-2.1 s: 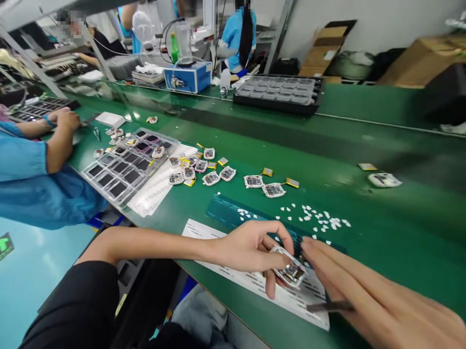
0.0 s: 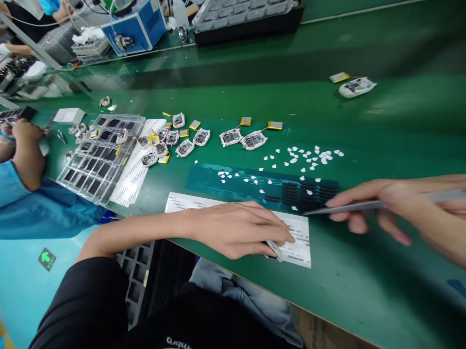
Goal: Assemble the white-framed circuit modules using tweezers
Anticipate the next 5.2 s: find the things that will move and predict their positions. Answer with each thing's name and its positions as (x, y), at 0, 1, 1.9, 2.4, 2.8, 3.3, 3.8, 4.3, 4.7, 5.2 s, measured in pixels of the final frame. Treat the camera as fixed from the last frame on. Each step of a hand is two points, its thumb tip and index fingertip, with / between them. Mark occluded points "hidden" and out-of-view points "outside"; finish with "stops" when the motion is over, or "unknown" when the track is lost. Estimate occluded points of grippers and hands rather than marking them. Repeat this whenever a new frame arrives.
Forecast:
metal tweezers: (379, 204) (342, 200) (358, 195) (344, 192) (339, 191) (341, 191) (373, 184) (339, 195) (338, 190) (339, 198)
white-framed circuit module with battery: (274, 250) (274, 243) (274, 242) (273, 239) (272, 240) (272, 240) (270, 219) (281, 226) stops
white adhesive pad: hidden hidden hidden hidden (295, 226) (297, 227) (308, 206) (274, 222) stops
left hand: (279, 257)/(288, 254) (276, 246)/(277, 244) (278, 245)/(277, 241) (277, 246)/(280, 238) (276, 246)/(283, 240) (278, 248)/(286, 240) (287, 231)/(291, 221) (289, 253)/(298, 215) (290, 258)/(297, 215) (288, 243)/(298, 220)
right hand: (371, 190)/(335, 206) (326, 192)/(313, 207) (338, 198)/(332, 199) (319, 197)/(310, 211) (320, 195)/(308, 211) (322, 192)/(313, 206) (364, 172)/(346, 189) (309, 191)/(301, 217) (308, 187)/(298, 203) (307, 202)/(298, 216)

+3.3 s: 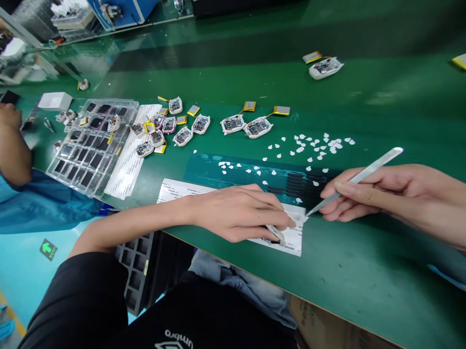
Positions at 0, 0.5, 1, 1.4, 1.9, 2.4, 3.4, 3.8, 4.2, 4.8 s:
metal tweezers: (354, 181) (400, 174) (357, 187) (355, 181) (355, 190) (372, 181) (396, 200) (383, 202) (358, 233) (324, 267)
white-framed circuit module with battery: (275, 234) (275, 212) (284, 219) (285, 220) (284, 219) (291, 238) (286, 223) (251, 153) (267, 170) (257, 170)
white adhesive pad: (301, 220) (319, 199) (279, 216) (281, 215) (279, 215) hidden hidden hidden hidden hidden
left hand: (282, 242)/(290, 233) (294, 225)/(297, 214) (295, 247)/(304, 207) (296, 253)/(303, 207) (294, 237)/(304, 213) (286, 235)/(290, 234) (267, 215)/(275, 218) (251, 153)/(252, 165) (276, 176)/(260, 174) (279, 177)/(243, 176)
right hand: (334, 183)/(319, 198) (395, 160)/(363, 180) (322, 183)/(310, 210) (321, 178)/(306, 196) (317, 194)/(305, 209) (349, 180)/(323, 181) (338, 194)/(312, 178) (337, 190)/(326, 167) (340, 224)/(321, 201) (323, 247)/(281, 217)

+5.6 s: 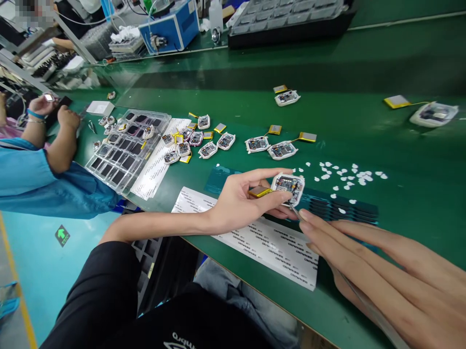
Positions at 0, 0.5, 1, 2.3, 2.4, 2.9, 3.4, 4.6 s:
metal tweezers: (353, 289) (365, 300) (362, 295) (402, 270) (409, 277) (354, 268) (407, 278) (356, 287)
white-framed circuit module with battery: (288, 188) (250, 101) (258, 91) (226, 103) stops
white-framed circuit module with battery: (287, 98) (287, 98) (287, 98) (325, 227) (324, 224) (306, 219) (317, 229) (315, 231)
left hand: (303, 200)/(295, 172) (247, 116)/(247, 98) (274, 92)/(269, 92) (339, 232)/(320, 230) (338, 224)/(326, 222) (314, 221)/(318, 219) (324, 225)/(338, 227) (321, 236)/(316, 220)
right hand: (333, 269)/(311, 232) (334, 251)/(318, 237) (340, 252)/(323, 238) (343, 225)/(350, 218) (339, 224)/(348, 213) (335, 229)/(322, 224) (342, 228)/(339, 220) (357, 260)/(342, 221)

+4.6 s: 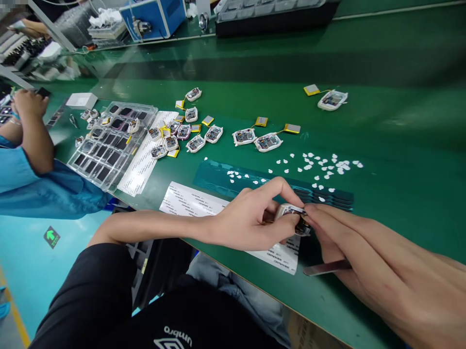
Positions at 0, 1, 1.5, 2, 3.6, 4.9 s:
metal tweezers: (328, 268) (386, 275) (382, 243) (407, 237) (381, 207) (367, 205)
white-framed circuit module with battery: (294, 219) (299, 231) (301, 231) (291, 220) (294, 220) (298, 235)
white adhesive pad: hidden hidden hidden hidden (307, 222) (293, 228)
left hand: (300, 223)/(295, 208) (308, 235)/(286, 230) (315, 240)/(306, 223) (307, 221)/(291, 219) (297, 232)/(311, 218) (300, 246)/(306, 239)
right hand: (331, 244)/(316, 208) (332, 237)/(308, 219) (327, 223)/(322, 238) (396, 201)/(361, 237) (345, 198)/(334, 224) (321, 202)/(313, 223)

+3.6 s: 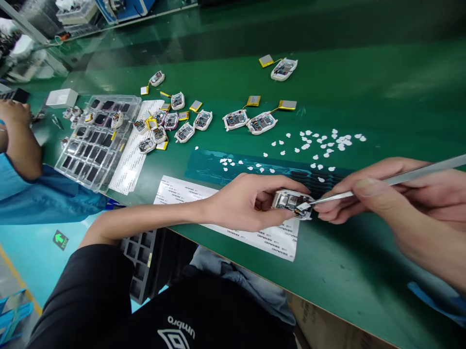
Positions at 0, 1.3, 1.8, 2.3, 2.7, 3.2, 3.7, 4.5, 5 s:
metal tweezers: (386, 182) (370, 181) (369, 185) (395, 172) (395, 168) (373, 193) (440, 196) (363, 261) (341, 265)
white-framed circuit module with battery: (293, 204) (296, 218) (293, 220) (311, 216) (296, 203) (294, 202) (335, 195) (277, 156) (277, 167)
white adhesive pad: (304, 206) (290, 213) (287, 214) hidden hidden hidden hidden (249, 153) hidden
left hand: (294, 217)/(309, 201) (297, 232)/(304, 224) (290, 231)/(296, 227) (304, 213)/(304, 212) (286, 199)/(292, 197) (281, 195)/(284, 196) (299, 182)/(307, 201) (301, 166)/(264, 160) (314, 174)/(259, 171)
right hand: (345, 175)/(333, 205) (319, 183)/(311, 206) (316, 190)/(306, 207) (346, 174)/(332, 176) (334, 175)/(333, 196) (321, 182)/(305, 179) (354, 174)/(339, 153) (343, 242)/(312, 219) (342, 254)/(295, 217)

